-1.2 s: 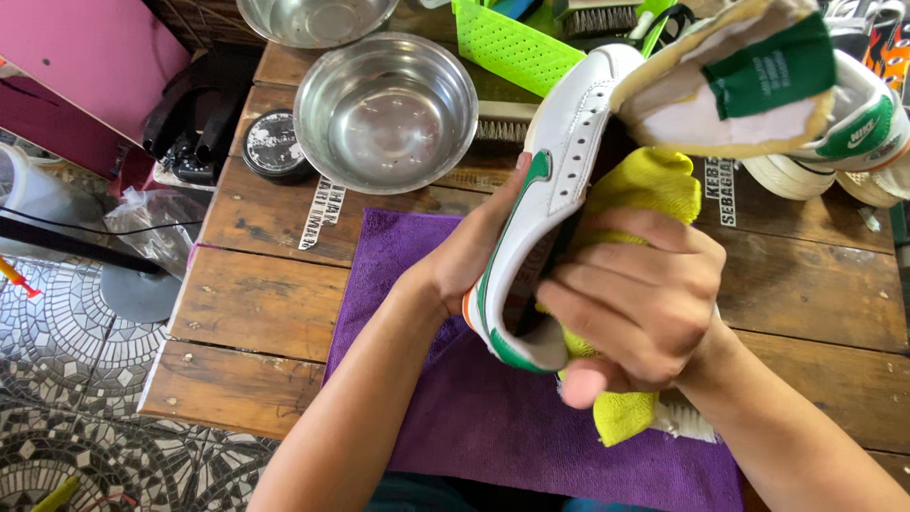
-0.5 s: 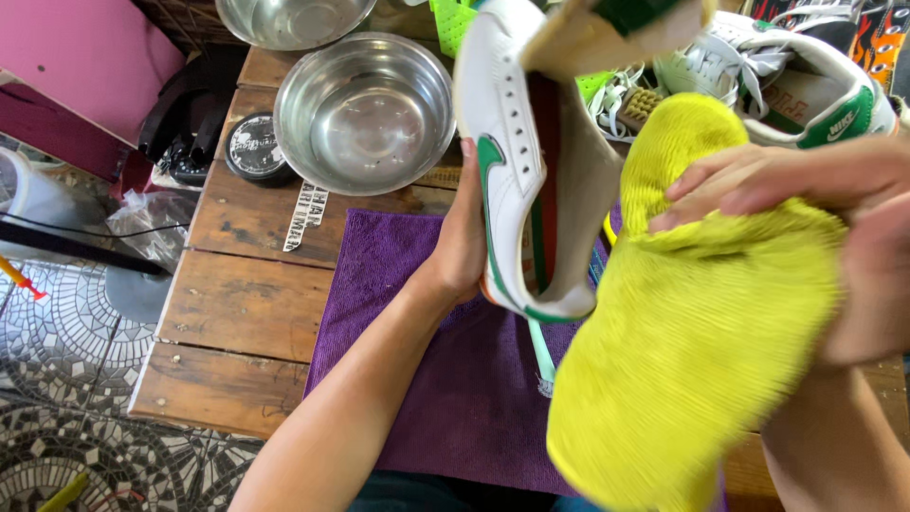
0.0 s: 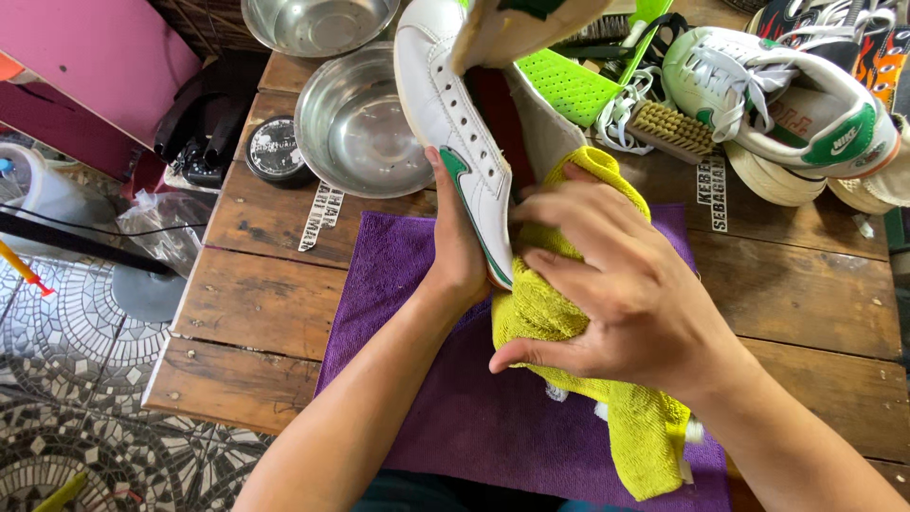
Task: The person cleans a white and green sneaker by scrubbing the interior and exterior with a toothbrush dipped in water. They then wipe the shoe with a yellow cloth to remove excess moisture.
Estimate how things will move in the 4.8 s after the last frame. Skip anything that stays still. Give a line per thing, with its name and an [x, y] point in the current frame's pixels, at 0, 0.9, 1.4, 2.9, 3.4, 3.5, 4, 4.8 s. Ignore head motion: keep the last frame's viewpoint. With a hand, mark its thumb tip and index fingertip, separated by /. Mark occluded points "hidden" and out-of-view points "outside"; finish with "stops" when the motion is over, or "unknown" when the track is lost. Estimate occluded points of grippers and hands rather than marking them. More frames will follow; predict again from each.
white and green sneaker: [491, 149] [515, 162] [480, 153] [520, 165] [520, 160] [523, 162] [516, 157] [508, 144]
yellow cloth: [583, 320] [597, 365] [633, 286] hidden [672, 249] [672, 249] [672, 249] [661, 211]
left hand: [430, 159]/[482, 129] [453, 172]/[502, 164] [428, 187]/[468, 138] [479, 154]/[529, 132] [463, 141]/[533, 133] [465, 138]/[536, 132] [461, 157]/[543, 127] [444, 119]/[506, 108]
right hand: [486, 374]/[525, 266] [548, 324]/[535, 303] [801, 115]/[704, 106] unknown

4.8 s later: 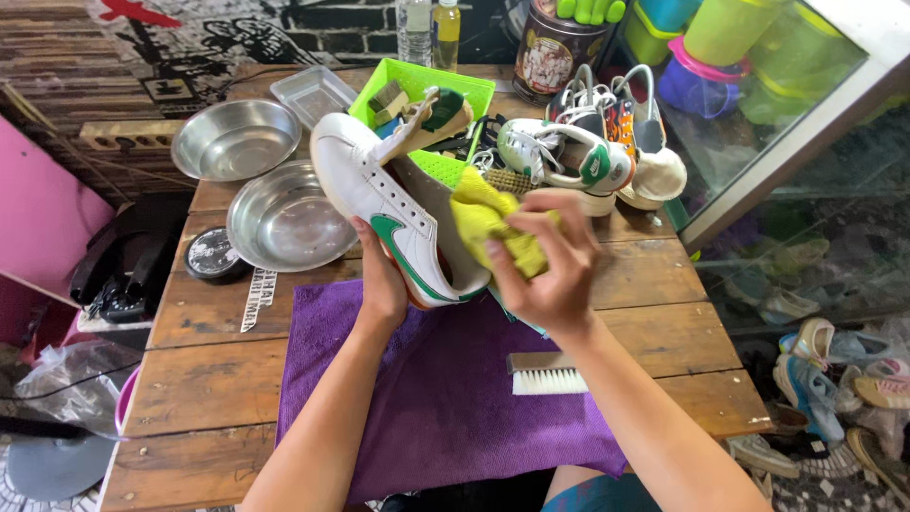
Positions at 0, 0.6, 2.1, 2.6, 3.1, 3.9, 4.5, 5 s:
white and green sneaker: [401, 210] [394, 208] [434, 231] [458, 250] [452, 264] [444, 260] [436, 240] [401, 281]
yellow cloth: [495, 225] [464, 251] [508, 247] stops
left hand: [349, 199]/[396, 189] [352, 197]/[396, 181] [391, 222]/[444, 211] [431, 239]/[469, 253] [423, 231]/[478, 243] [412, 229]/[473, 234] [392, 230]/[440, 223] [407, 307]/[337, 261]
right hand: [490, 238]/[506, 229] [455, 298]/[460, 268] [532, 210]/[526, 202] [550, 211]/[555, 216] [541, 211]/[548, 228] [470, 249]/[460, 239] [538, 217]/[524, 219] [518, 407]/[501, 348]

